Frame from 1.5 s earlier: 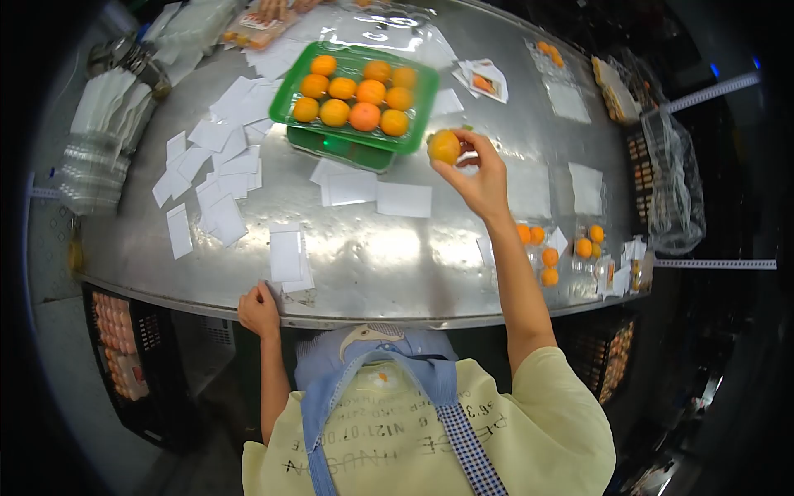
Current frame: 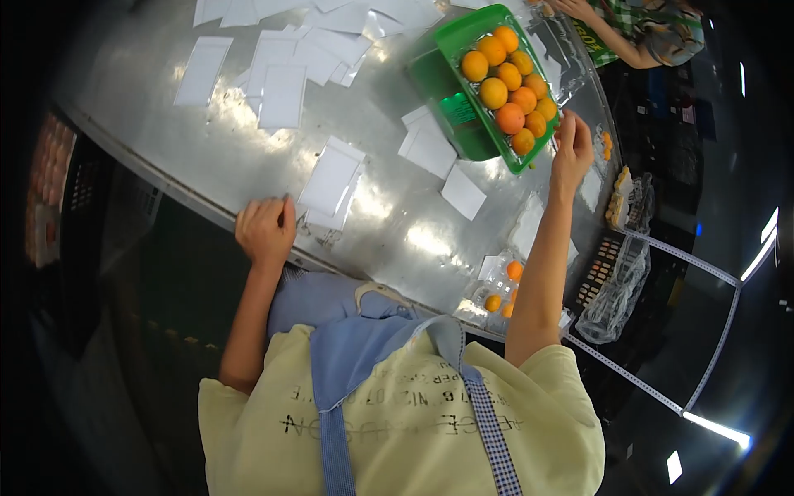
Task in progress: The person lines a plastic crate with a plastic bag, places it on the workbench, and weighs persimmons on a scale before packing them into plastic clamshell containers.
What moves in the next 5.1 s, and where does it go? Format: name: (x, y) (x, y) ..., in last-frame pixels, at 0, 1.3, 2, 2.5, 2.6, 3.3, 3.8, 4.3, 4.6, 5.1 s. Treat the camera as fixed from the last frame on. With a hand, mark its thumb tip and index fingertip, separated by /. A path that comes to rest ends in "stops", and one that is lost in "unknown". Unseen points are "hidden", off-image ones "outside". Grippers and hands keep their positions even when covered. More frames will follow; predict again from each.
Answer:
clear plastic clamshell of persimmons: (516, 87) (516, 87) (508, 87) (517, 92) (529, 98) (486, 287) (448, 275) (447, 271) stops
yellow-orange persimmon: (521, 63) (521, 63) (521, 63) (527, 65) (538, 70) (496, 261) (451, 247) (443, 236) stops
dull orange persimmon: (535, 86) (535, 86) (535, 86) (542, 88) (553, 95) (506, 276) (465, 261) (456, 251) stops
small yellow persimmon: (546, 109) (546, 109) (546, 109) (554, 111) (564, 118) (513, 289) (475, 272) (467, 263) stops
left hand: (289, 199)/(282, 214) (468, 130)/(474, 135) (490, 30)/(478, 33) (498, 36)/(493, 38) (509, 40)/(504, 41) (472, 250)/(470, 248) (429, 243)/(428, 243) (419, 240)/(416, 233) (420, 247)/(419, 236) (425, 244)/(424, 230)
right hand: (568, 118)/(563, 114) (541, 157)/(550, 147) (543, 132)/(537, 127) (556, 136)/(553, 129) (567, 146)/(564, 138) (510, 313)/(511, 306) (477, 298)/(476, 291) (506, 263)/(506, 259) (502, 256)/(503, 252) (500, 264)/(499, 260)

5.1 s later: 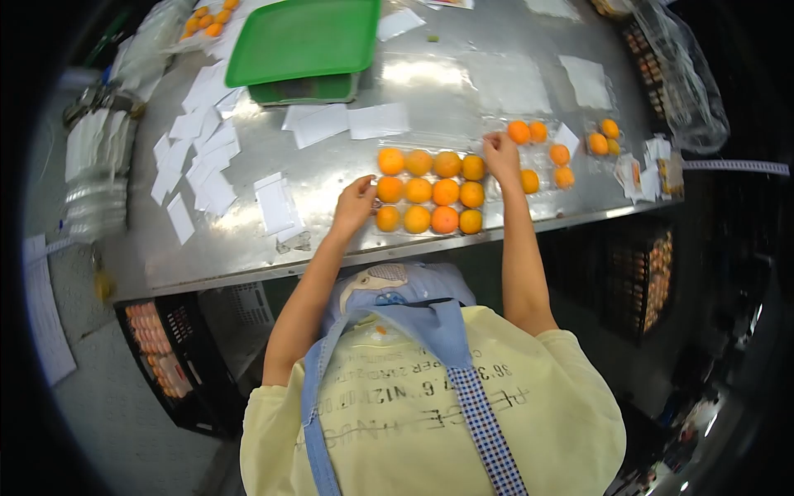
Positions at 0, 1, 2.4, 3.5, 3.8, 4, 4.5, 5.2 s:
clear plastic clamshell of persimmons: (432, 188) (400, 193) (413, 194) (396, 192) (400, 192) (399, 192) (399, 192) (392, 195)
translucent white foam sheet: hidden hidden hidden (407, 192) (405, 205) (393, 198) (389, 195) (390, 188)
left hand: (375, 187)/(374, 177) (260, 176)/(261, 169) unknown
right hand: (487, 141)/(488, 138) (454, 150)/(455, 143) (456, 156)/(462, 151) (455, 146)/(449, 138) (452, 138)/(452, 137) (452, 137)/(451, 135) (452, 137)/(451, 136) (452, 184)/(449, 165)

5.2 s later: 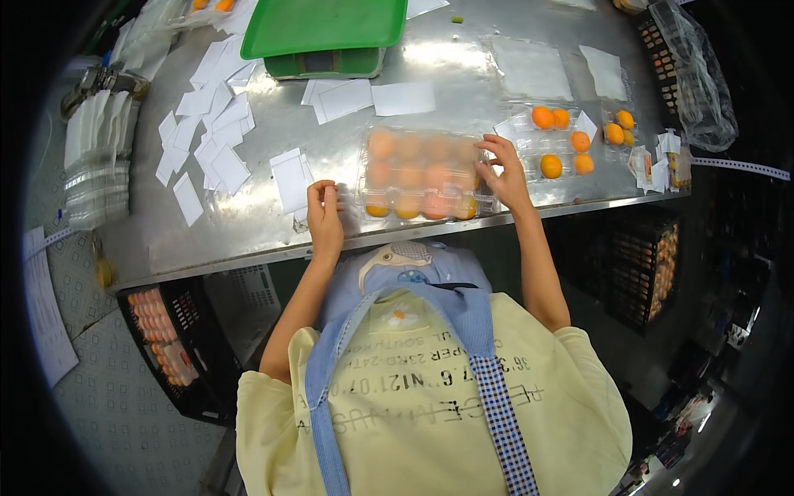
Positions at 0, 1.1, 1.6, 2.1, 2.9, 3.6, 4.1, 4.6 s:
clear plastic clamshell of persimmons: (423, 172) (429, 168) (437, 163) stops
translucent white foam sheet: (421, 167) (421, 167) (421, 167) (421, 167) (421, 167) (475, 142) (562, 175) (566, 128)
left hand: (338, 189)/(337, 182) (388, 199)/(374, 198) (396, 192)/(384, 190) (407, 196)/(412, 199) (418, 210)/(395, 212) (426, 71)/(429, 58) (439, 57)/(437, 46) (435, 52)/(436, 47)
right hand: (481, 164)/(480, 145) (491, 190)/(491, 180) (461, 212)/(451, 213) (463, 205)/(455, 209) (453, 206)/(455, 198) (518, 162)/(515, 157) (587, 188)/(587, 176) (552, 175)/(555, 157)

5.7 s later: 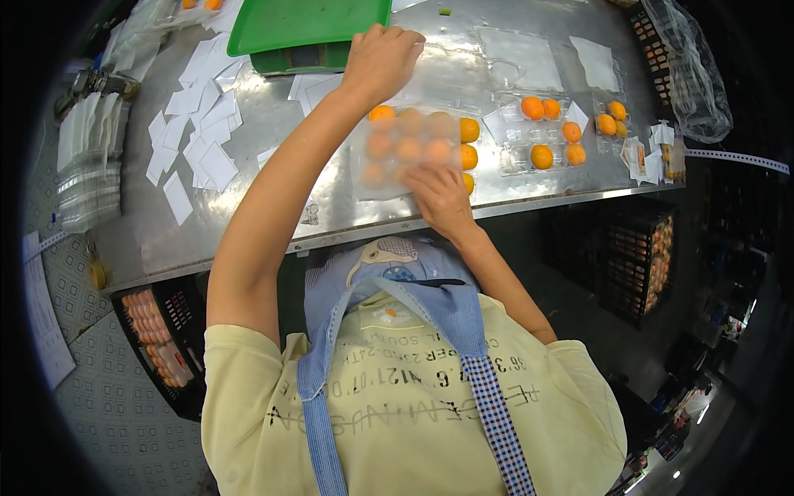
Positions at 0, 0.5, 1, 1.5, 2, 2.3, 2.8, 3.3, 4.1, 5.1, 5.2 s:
clear plastic clamshell of persimmons: (423, 148) (426, 147) (433, 145) (441, 144) (449, 143) (460, 142) (458, 139) (445, 138) (434, 130) (447, 132) (448, 132)
translucent white foam sheet: (406, 155) (328, 182) (329, 194) stops
dull orange persimmon: (440, 125) (440, 125) (439, 123) (457, 123) (522, 151) (546, 153) (474, 135) (443, 123) stops
small yellow persimmon: (468, 130) (468, 130) (468, 130) (468, 130) (468, 130) (468, 130) hidden hidden (468, 130) (486, 129) (491, 134)
left hand: (418, 47)/(419, 40) (416, 52)/(419, 43) (416, 55)/(421, 45) (417, 55)/(422, 45) (420, 59)/(425, 47) (425, 66)/(428, 54) (429, 60)/(433, 47) (420, 62)/(425, 48) (410, 63)/(419, 44) stops
right hand: (422, 192)/(411, 177) (332, 222)/(310, 199) (439, 129)/(449, 115) (456, 134)/(468, 108) (518, 166)/(532, 138) (543, 163)/(557, 142) (479, 150)/(489, 121) (443, 132)/(455, 111) (471, 139)/(484, 122) (488, 134)/(499, 119) (494, 138)/(502, 121)

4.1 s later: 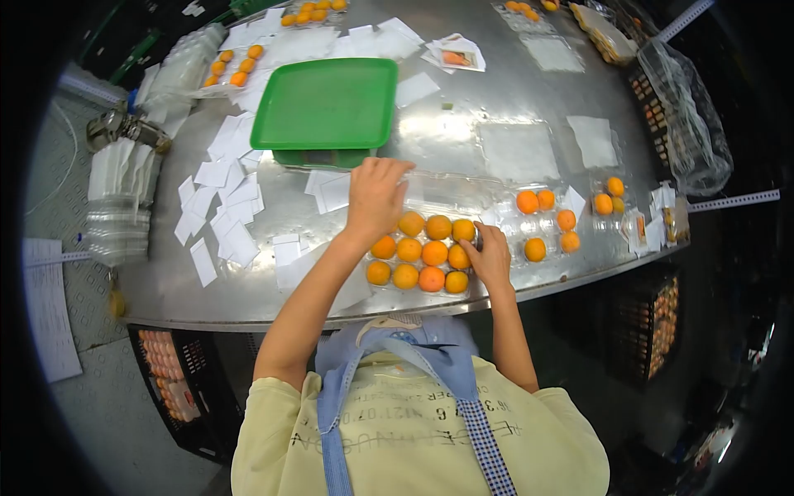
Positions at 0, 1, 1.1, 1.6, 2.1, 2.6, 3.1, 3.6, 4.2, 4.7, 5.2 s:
clear plastic clamshell of persimmons: (422, 248) (426, 248) (427, 248) (425, 249) (426, 248) (425, 248) (425, 249) (424, 249) (428, 252) (419, 258) (378, 254)
yellow-orange persimmon: (411, 224) (411, 224) (411, 224) (411, 224) (411, 224) (411, 224) (411, 224) (411, 224) (423, 225) (405, 235) (354, 243)
dull orange persimmon: (438, 227) (438, 227) (438, 227) (438, 227) (438, 227) (438, 227) (438, 227) (437, 226) (449, 233) (467, 251) (451, 257)
small yellow persimmon: (464, 231) (479, 232) (482, 236) (483, 245) (478, 247) (492, 235) (475, 229) (471, 231) (466, 233) (490, 260) (473, 265)
left hand: (403, 184)/(410, 167) (406, 187)/(415, 167) (407, 187)/(415, 167) (406, 188)/(416, 169) (406, 187)/(414, 168) (406, 185)/(414, 166) (406, 185)/(414, 166) (403, 181)/(410, 160) (415, 152)/(413, 151) (384, 189)/(385, 188) (291, 227)/(298, 224)
right hand: (464, 242)/(477, 224) (478, 239)/(490, 223) (483, 243)/(493, 225) (475, 261)/(491, 232) (471, 261)/(490, 237) (482, 248)/(501, 226) (464, 234)/(465, 221) (443, 236)/(443, 218) (454, 243)/(459, 217) (471, 263)/(472, 240) (452, 271)/(452, 247)

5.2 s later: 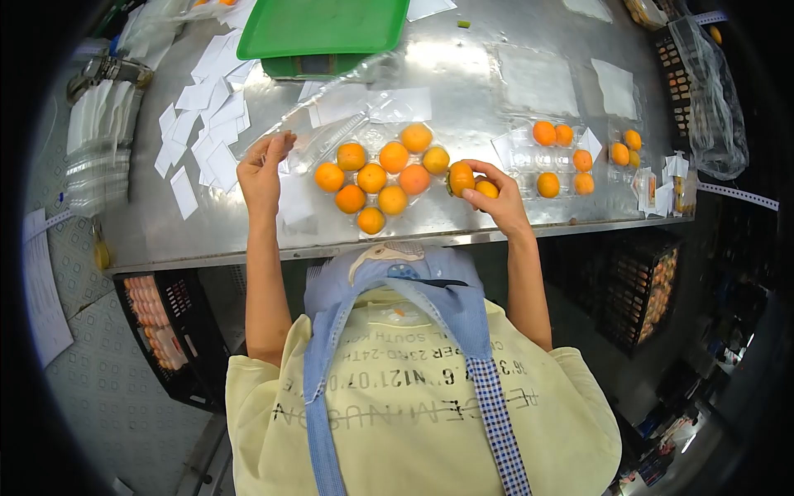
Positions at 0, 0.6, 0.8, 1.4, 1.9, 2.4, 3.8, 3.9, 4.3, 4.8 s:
clear plastic clamshell of persimmons: (378, 170) (353, 172) stops
yellow-orange persimmon: (351, 156) (326, 179) stops
dull orange persimmon: (462, 179) (451, 176) (464, 177) (620, 158) (617, 132) stops
small yellow persimmon: (486, 190) (475, 191) (485, 192) (627, 175) (632, 156) (636, 141) (638, 183) stops
left hand: (278, 137)/(286, 134) (240, 190)/(231, 195) (242, 194)/(222, 206) (264, 232)/(244, 232) (284, 240)/(265, 236) (286, 238)/(272, 229) (284, 239)/(273, 228) stops
right hand: (464, 193)/(465, 167) (451, 194)/(465, 163) (464, 192)/(482, 164) (621, 164)/(635, 156) (623, 140)/(629, 127) (645, 133)/(642, 127) (639, 184)/(649, 181) (639, 184)/(649, 181) (639, 183)/(648, 180) (647, 203)/(655, 203)

